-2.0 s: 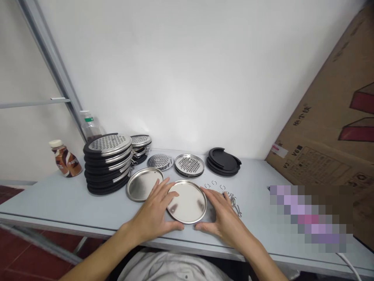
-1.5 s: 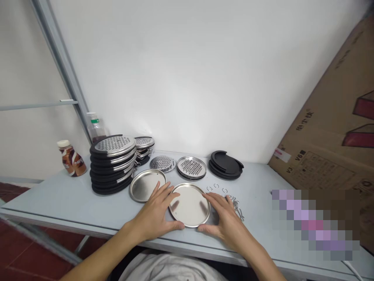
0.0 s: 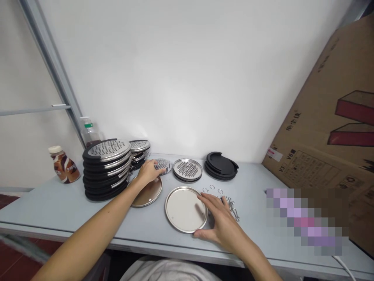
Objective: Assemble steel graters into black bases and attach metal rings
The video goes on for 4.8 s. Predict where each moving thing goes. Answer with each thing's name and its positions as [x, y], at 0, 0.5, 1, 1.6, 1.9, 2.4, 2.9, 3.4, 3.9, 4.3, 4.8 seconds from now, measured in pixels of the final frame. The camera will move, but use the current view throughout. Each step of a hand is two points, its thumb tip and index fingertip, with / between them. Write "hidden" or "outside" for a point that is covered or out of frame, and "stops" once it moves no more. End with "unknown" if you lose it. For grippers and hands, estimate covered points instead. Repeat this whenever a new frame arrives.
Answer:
flat perforated steel disc: [161, 165] [160, 164] [183, 202] [189, 207] [188, 209] [187, 210] [185, 211] stops
left hand: [164, 169]/[157, 165] [165, 169]/[158, 161] [180, 222]/[185, 196] [186, 228]/[191, 207] [185, 224]/[190, 206] [185, 224]/[189, 206] [185, 227]/[188, 208] [186, 232]/[187, 205] [182, 239]/[183, 202] [181, 239]/[181, 198] [181, 236]/[179, 192]
right hand: [194, 237]/[197, 196] [194, 237]/[196, 196] [194, 237]/[197, 192] [194, 237]/[197, 193] [194, 237]/[196, 195] [193, 237]/[196, 201] [195, 238]/[195, 202] [192, 190]/[193, 179] [194, 179]/[196, 177] [196, 177]/[196, 175] [203, 169]/[202, 167]

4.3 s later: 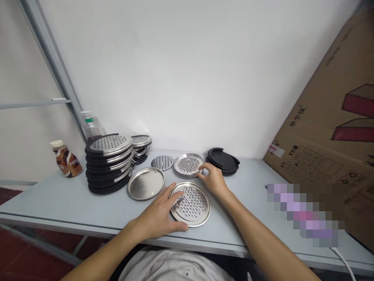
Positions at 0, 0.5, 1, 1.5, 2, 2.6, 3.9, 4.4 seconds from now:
rimmed steel grater lid: [189, 164] [190, 157] [203, 191] [192, 199] [192, 201] stops
left hand: [184, 231]/[183, 192] [184, 228]/[181, 186] [182, 228]/[180, 183] [181, 226]/[180, 182] [182, 228]/[180, 186] [186, 229]/[179, 185] [186, 226]/[186, 191] unknown
right hand: [198, 172]/[198, 170] [205, 164]/[205, 162] [219, 183]/[218, 183] [205, 191]/[205, 184] [205, 196]/[204, 186] [200, 225]/[202, 188] [199, 224]/[201, 191] [198, 224]/[199, 193]

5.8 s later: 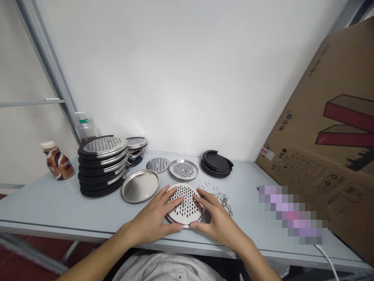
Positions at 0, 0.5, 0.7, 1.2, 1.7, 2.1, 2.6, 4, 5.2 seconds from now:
round black base: [217, 162] [217, 162] [217, 159] [217, 158] [228, 197] [230, 234] [213, 217] [201, 210] [195, 208]
right hand: [192, 225]/[193, 195] [206, 172]/[207, 168] [209, 163]/[209, 162] [209, 158]/[210, 157] [245, 205]/[240, 194] [262, 235]/[242, 218] [238, 217]/[221, 201] [201, 235]/[203, 196] [202, 231]/[207, 188]

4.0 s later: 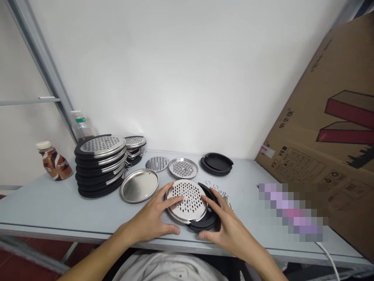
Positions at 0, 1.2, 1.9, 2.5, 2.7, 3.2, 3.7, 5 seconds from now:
rimmed steel grater lid: [187, 200] [187, 203] [189, 205] [187, 204] [192, 200] [194, 178] hidden hidden
round black base: [201, 209] [195, 208] [194, 209] [191, 210] [195, 207] [195, 198] [185, 210] [184, 209]
left hand: [177, 234]/[183, 198] [178, 221]/[177, 187] [179, 222]/[179, 188] [176, 216]/[177, 188] [174, 210]/[173, 183] [171, 201]/[172, 183] [169, 194]/[171, 185] [177, 215]/[181, 195]
right hand: [201, 234]/[203, 195] [202, 230]/[206, 187] [200, 231]/[204, 187] [199, 233]/[197, 200] [205, 221]/[201, 198] [216, 206]/[208, 203] [204, 210]/[202, 194] [195, 233]/[196, 205]

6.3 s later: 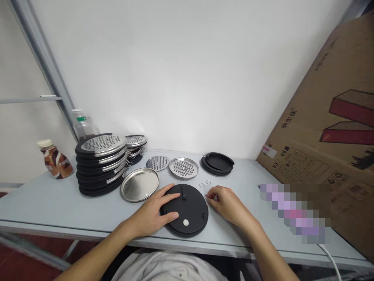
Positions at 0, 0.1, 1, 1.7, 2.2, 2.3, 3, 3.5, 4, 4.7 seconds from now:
small metal clip: [207, 197] [207, 198] [206, 195] [190, 195] [185, 203] [183, 201] [176, 200] [178, 199] stops
small open metal ring: hidden hidden hidden hidden hidden hidden [214, 189] [213, 192] [208, 192] [207, 191]
right hand: [211, 198]/[207, 200] [209, 199]/[206, 199] [212, 201]/[205, 202] [191, 196]/[190, 197] [185, 203]/[183, 203] [184, 205]/[182, 207] [219, 191]/[213, 191] [218, 193]/[215, 195] [215, 194]/[212, 195] [212, 200]/[208, 194]

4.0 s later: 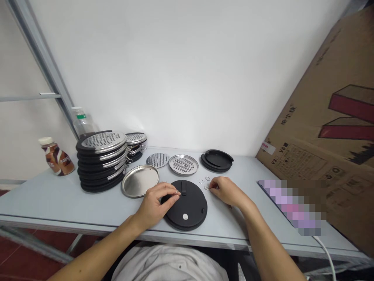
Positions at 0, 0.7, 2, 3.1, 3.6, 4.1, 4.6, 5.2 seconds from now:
small open metal ring: [207, 187] [206, 187] [180, 190] [183, 187] [181, 189] hidden hidden [180, 191]
left hand: [177, 196]/[181, 196] [176, 193]/[181, 196] [176, 194]/[177, 192] [174, 192]/[177, 191] [175, 195]/[179, 187] [177, 197]/[184, 189] [178, 197]/[184, 190] [172, 189]/[178, 184]
right hand: [214, 190]/[211, 190] [211, 195]/[207, 190] [184, 192]/[179, 190] [184, 189]/[179, 191] [184, 191]/[176, 191] [183, 192]/[177, 198] [183, 193]/[180, 202] [181, 192]/[178, 198]

